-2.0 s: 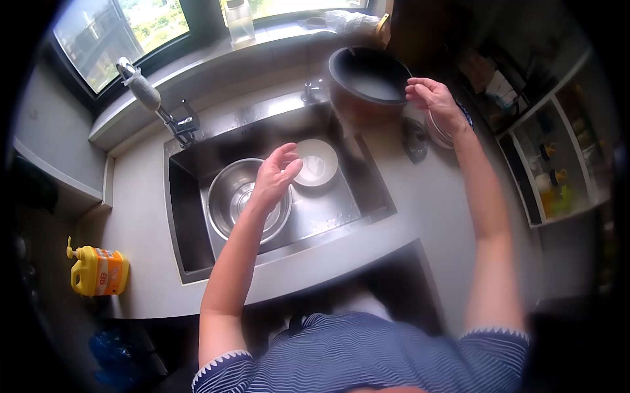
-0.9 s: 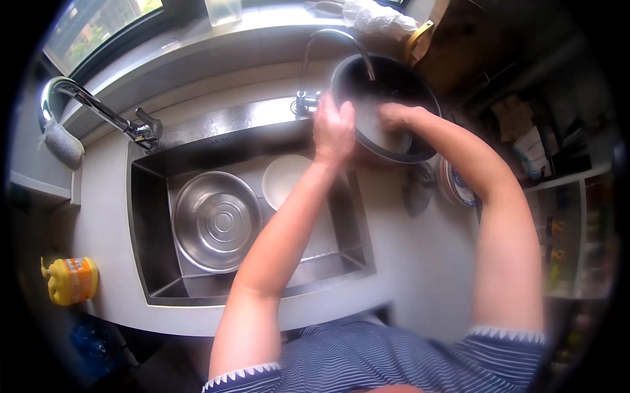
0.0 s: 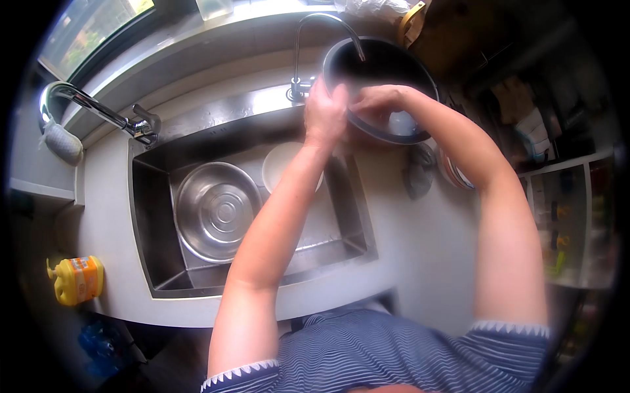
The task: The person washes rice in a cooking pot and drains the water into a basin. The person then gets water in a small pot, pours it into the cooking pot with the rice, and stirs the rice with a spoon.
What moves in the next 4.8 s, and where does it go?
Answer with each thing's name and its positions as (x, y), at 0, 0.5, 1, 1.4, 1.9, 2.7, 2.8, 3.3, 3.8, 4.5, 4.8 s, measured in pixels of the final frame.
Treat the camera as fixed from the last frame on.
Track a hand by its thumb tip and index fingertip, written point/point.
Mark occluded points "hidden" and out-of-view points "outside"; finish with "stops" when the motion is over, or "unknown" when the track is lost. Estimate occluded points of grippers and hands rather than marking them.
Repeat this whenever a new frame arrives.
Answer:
left hand: (341, 85)/(333, 78) (338, 83)/(323, 74) stops
right hand: (352, 110)/(356, 112) (342, 135)/(334, 130) (341, 100)/(343, 97) (362, 133)/(363, 133) (337, 98)/(342, 96) (368, 109)/(363, 106) (369, 123)/(365, 121) (335, 118)/(337, 111) (334, 125)/(330, 121) (349, 136)/(349, 140) (336, 117)/(336, 111)

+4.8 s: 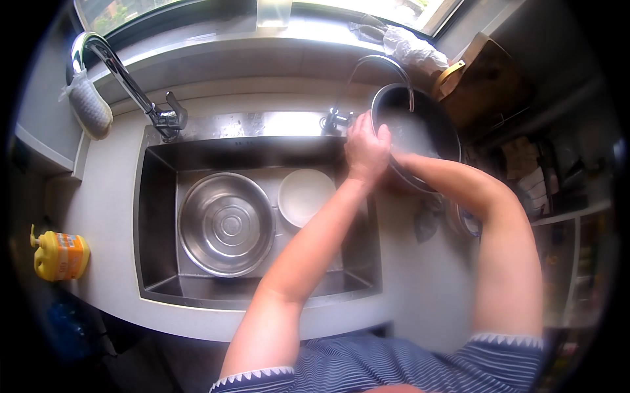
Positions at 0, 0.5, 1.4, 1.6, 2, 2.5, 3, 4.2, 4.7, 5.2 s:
right hand: (366, 155)/(366, 148) (368, 157)/(365, 152) (366, 169)/(360, 167) (364, 145)/(364, 140) (361, 159)/(358, 155) (382, 170)/(380, 168) (367, 154)/(363, 149) (387, 141)/(388, 137) (406, 126)/(403, 126) (435, 128)/(436, 125)

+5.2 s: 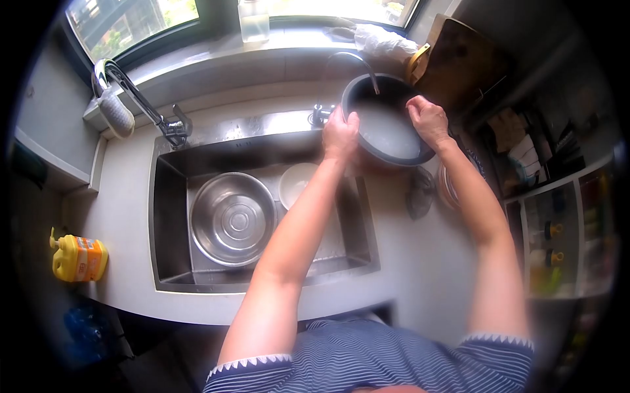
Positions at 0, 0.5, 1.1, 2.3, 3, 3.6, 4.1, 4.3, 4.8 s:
dark rice cooker pot: (390, 123) (387, 125) (365, 164) (277, 214) (277, 213) (276, 211) stops
left hand: (353, 112)/(346, 104) (347, 119)/(339, 118) (305, 166)/(314, 167) (245, 236)/(254, 238) (249, 237)/(257, 238) stops
right hand: (410, 108)/(412, 105) (427, 112)/(429, 99) (415, 144)/(411, 127) (300, 164)/(298, 143) (291, 162)/(289, 139) (287, 158)/(284, 135) (280, 155)/(277, 131) (279, 154)/(277, 130) (270, 154)/(270, 129)

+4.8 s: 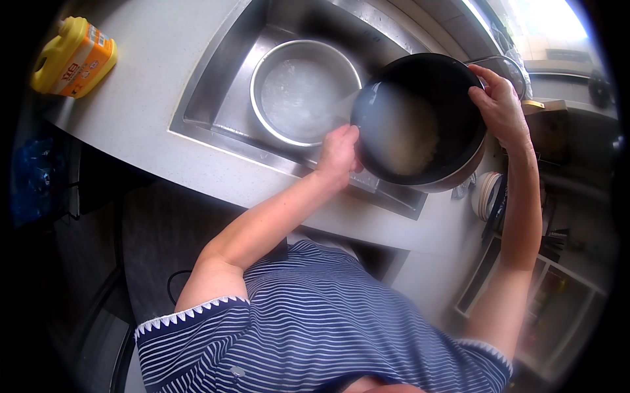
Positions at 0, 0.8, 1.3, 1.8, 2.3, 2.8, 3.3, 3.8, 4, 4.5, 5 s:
dark rice cooker pot: (419, 121) (421, 119) (422, 117) (421, 117) (416, 118) (469, 140) (492, 125) (480, 123) (479, 123) (486, 124) (485, 125)
left hand: (356, 126)/(365, 132) (359, 125)/(366, 133) (359, 126)/(365, 136) (359, 127)/(366, 137) (350, 117)/(357, 125) (460, 102)/(461, 100) (491, 91)/(489, 89) (472, 86)/(474, 81) (456, 81)/(461, 79) (486, 97)/(480, 80) (488, 100)/(485, 83)
right hand: (472, 89)/(471, 69) (472, 82)/(469, 64) (471, 78)/(466, 61) (469, 76)/(465, 58) (471, 102)/(469, 81) (493, 160)/(497, 148) (508, 148)/(511, 140) (506, 148)/(509, 141) (506, 148)/(508, 141) (492, 112)/(490, 105) (459, 134)/(458, 124)

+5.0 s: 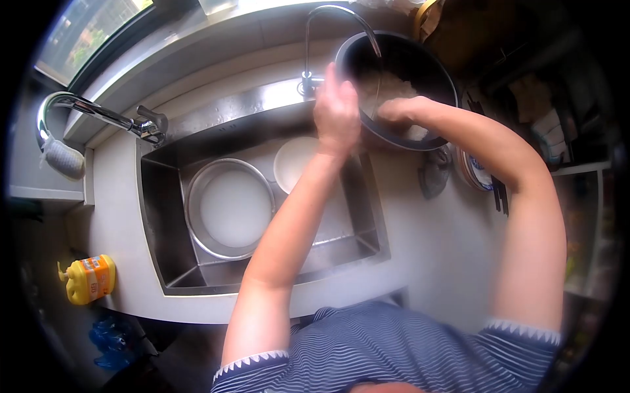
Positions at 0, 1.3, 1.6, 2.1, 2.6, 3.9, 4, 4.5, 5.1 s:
right hand: (380, 130)/(375, 116) (386, 129)/(383, 120) (347, 110)/(351, 102) (391, 135)/(387, 123) (376, 100)/(378, 88) (369, 130)/(369, 121) (376, 123)/(375, 113) (379, 134)/(376, 122) (368, 102)/(373, 93)

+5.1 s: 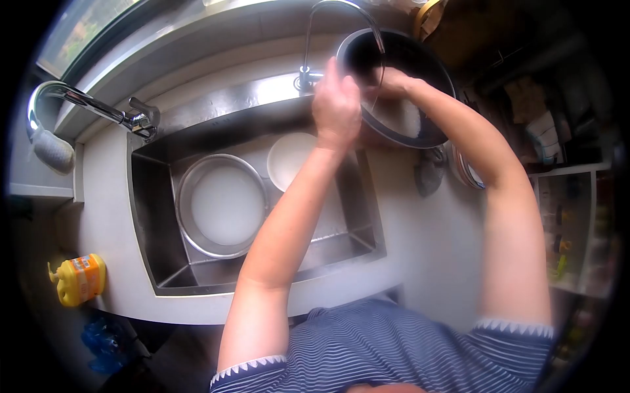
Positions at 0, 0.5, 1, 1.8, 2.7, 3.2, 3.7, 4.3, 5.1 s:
right hand: (366, 98)/(370, 89) (367, 122)/(368, 113) (384, 131)/(383, 122) (376, 124)/(374, 114) (364, 109)/(367, 100) (375, 137)/(368, 127) (364, 103)/(360, 88) (362, 66)/(357, 71) (378, 53)/(366, 57)

